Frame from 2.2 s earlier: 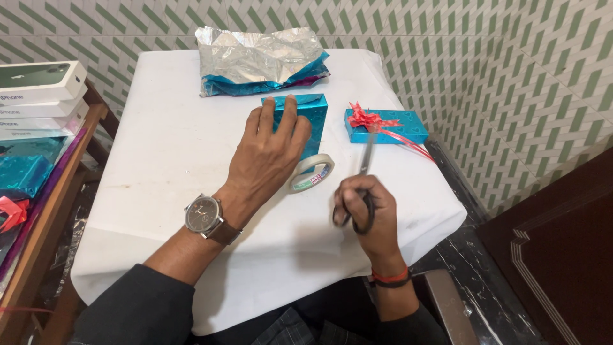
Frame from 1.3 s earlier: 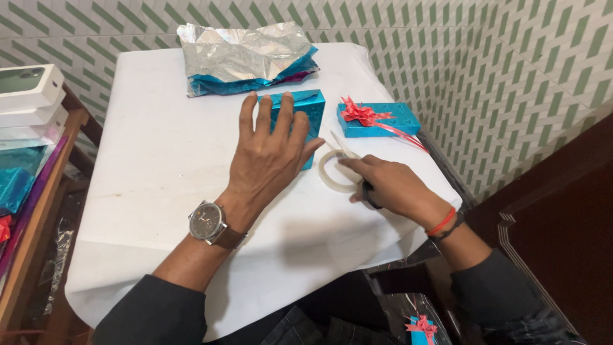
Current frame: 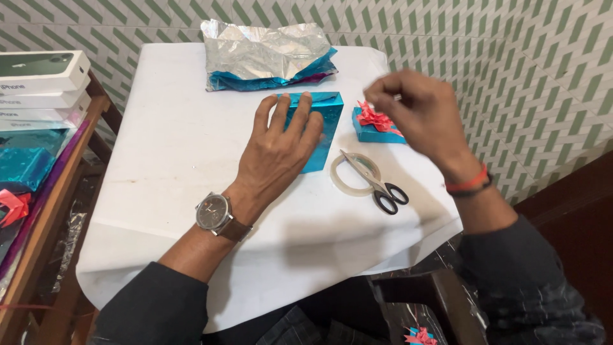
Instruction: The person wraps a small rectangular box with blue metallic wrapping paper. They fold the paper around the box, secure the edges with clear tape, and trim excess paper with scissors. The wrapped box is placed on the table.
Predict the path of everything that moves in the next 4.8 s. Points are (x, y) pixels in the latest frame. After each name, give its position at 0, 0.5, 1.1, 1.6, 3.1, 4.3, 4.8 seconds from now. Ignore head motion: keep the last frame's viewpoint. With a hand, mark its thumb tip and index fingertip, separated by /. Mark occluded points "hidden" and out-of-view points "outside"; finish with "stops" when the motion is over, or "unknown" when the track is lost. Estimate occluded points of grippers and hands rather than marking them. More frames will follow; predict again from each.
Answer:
roll of clear tape: (354, 173) (354, 173) (354, 173) (354, 173) (363, 129) (333, 178) (329, 163)
black-handled scissors: (377, 186) (377, 186) (377, 186) (377, 186) (377, 181) (378, 186) (367, 194)
left hand: (320, 135)/(311, 114) (305, 126)/(310, 111) (306, 126)/(310, 112) (305, 125)/(308, 111) (327, 139)/(309, 118) (337, 161)/(306, 122) (325, 155)/(305, 123)
right hand: (371, 102)/(370, 95) (338, 90)/(337, 84) (342, 105)/(338, 99) (362, 147)/(364, 142) (358, 151)/(361, 142) (357, 158)/(348, 164) (330, 178)/(334, 174)

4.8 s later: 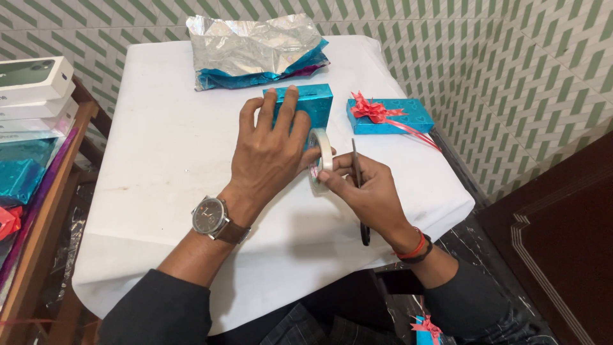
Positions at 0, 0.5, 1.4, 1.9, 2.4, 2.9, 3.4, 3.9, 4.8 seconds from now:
roll of clear tape: (321, 159) (340, 138) (336, 141) (333, 144) (326, 161) (315, 167) stops
black-handled scissors: (360, 190) (338, 168) (331, 175) (330, 180) (337, 185) (374, 168) (368, 170) (362, 176) (366, 179)
left hand: (318, 151)/(295, 120) (306, 140)/(311, 108) (297, 136)/(311, 117) (298, 136)/(305, 127) (300, 133)/(301, 129) (317, 139)/(296, 128) stops
right hand: (323, 174)/(327, 171) (320, 168)/(333, 156) (315, 173)/(330, 162) (312, 176)/(326, 166) (311, 193)/(325, 179) (362, 149)/(357, 152) (380, 132)/(357, 142) (362, 182)/(358, 150) (396, 162)/(348, 155)

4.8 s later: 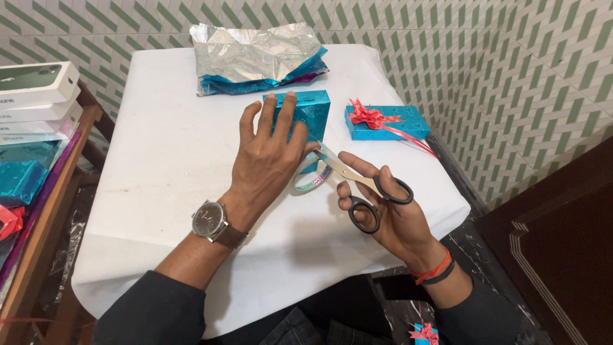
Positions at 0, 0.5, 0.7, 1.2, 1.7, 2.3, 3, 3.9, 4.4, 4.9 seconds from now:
box wrapped in blue metallic paper: (299, 126) (299, 126) (299, 127) (299, 127) (299, 125) (298, 126) (297, 126) (291, 135) stops
roll of clear tape: (312, 172) (311, 173) (308, 174) (322, 186) (334, 202) (345, 173) (337, 180) stops
black-handled scissors: (360, 182) (357, 182) (356, 181) (376, 155) (361, 167) (364, 176) (366, 190) stops
left hand: (316, 145)/(290, 135) (314, 144)/(290, 137) (299, 134)/(292, 132) (291, 134)/(293, 128) (304, 137)/(293, 128) (317, 143)/(294, 125) (314, 137)/(294, 122) (277, 122)/(273, 106) (283, 124)/(268, 100) (281, 123)/(264, 98)
right hand: (389, 165)/(344, 159) (382, 167)/(342, 160) (380, 170)/(344, 158) (357, 176)/(353, 152) (366, 193)/(346, 189) (377, 192)/(359, 166) (322, 148)/(320, 135) (286, 85)/(286, 76) (285, 100)/(281, 97) (295, 108)/(281, 102)

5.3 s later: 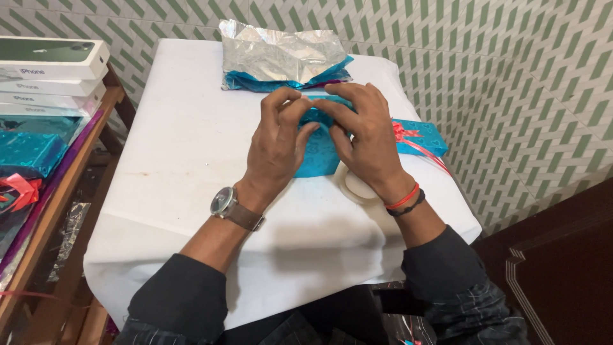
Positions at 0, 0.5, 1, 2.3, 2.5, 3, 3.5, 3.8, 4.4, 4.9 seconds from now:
box wrapped in blue metallic paper: (317, 136) (320, 135) (324, 124) (298, 122) (310, 128) (293, 122) (294, 126) (291, 126) (288, 126) (285, 127)
left hand: (316, 124)/(308, 98) (317, 136)/(292, 93) (308, 150)/(297, 129) (293, 131)/(272, 100) (299, 136)/(285, 114) (288, 135)/(289, 117) (296, 138)/(294, 121) (296, 139)/(293, 120) (288, 134)/(285, 115) (293, 139)/(289, 117)
right hand: (336, 126)/(317, 102) (340, 128)/(319, 102) (360, 124)/(379, 95) (328, 136)/(335, 110) (327, 138)/(333, 110) (322, 135)/(333, 118) (338, 128)/(343, 126) (316, 142)/(326, 129) (316, 148)/(322, 142) (305, 159)/(313, 136)

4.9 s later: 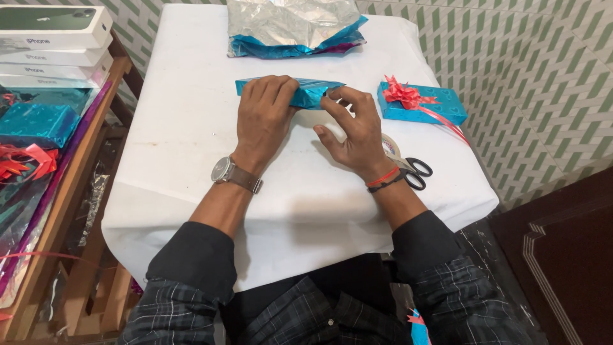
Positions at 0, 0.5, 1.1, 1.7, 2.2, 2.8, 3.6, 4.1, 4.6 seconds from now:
left hand: (301, 106)/(296, 83) (296, 103)/(295, 79) (297, 104)/(297, 80) (299, 105)/(299, 84) (298, 103)/(298, 83) (319, 124)/(309, 90) (314, 120)/(310, 91) stops
right hand: (313, 126)/(321, 102) (317, 121)/(327, 92) (328, 112)/(336, 85) (325, 114)/(334, 92) (323, 117)/(332, 108) (326, 117)/(330, 109) (331, 110)/(334, 97) (345, 100)/(343, 90) (348, 100)/(344, 98)

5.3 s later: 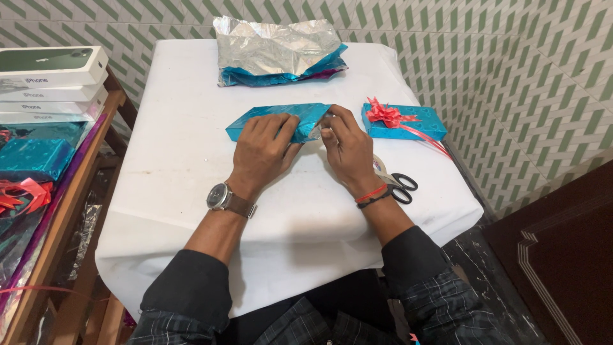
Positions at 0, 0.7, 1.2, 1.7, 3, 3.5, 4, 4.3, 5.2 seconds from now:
box wrapped in blue metallic paper: (283, 121) (283, 121) (283, 122) (284, 122) (284, 122) (285, 121) (286, 123) (286, 124) (303, 135)
left hand: (301, 145)/(296, 119) (300, 145)/(295, 118) (300, 144)/(299, 117) (301, 143)/(301, 113) (300, 137)/(304, 128) (301, 137)/(302, 128) (308, 141)/(302, 126) (311, 143)/(300, 126) (288, 123)/(278, 111)
right hand: (320, 127)/(321, 125) (300, 156)/(316, 127) (294, 153)/(313, 139) (301, 144)/(315, 140) (304, 147)/(317, 132) (304, 145)/(317, 134) (307, 137)/(319, 136) (311, 134)/(319, 135) (322, 122)/(336, 99)

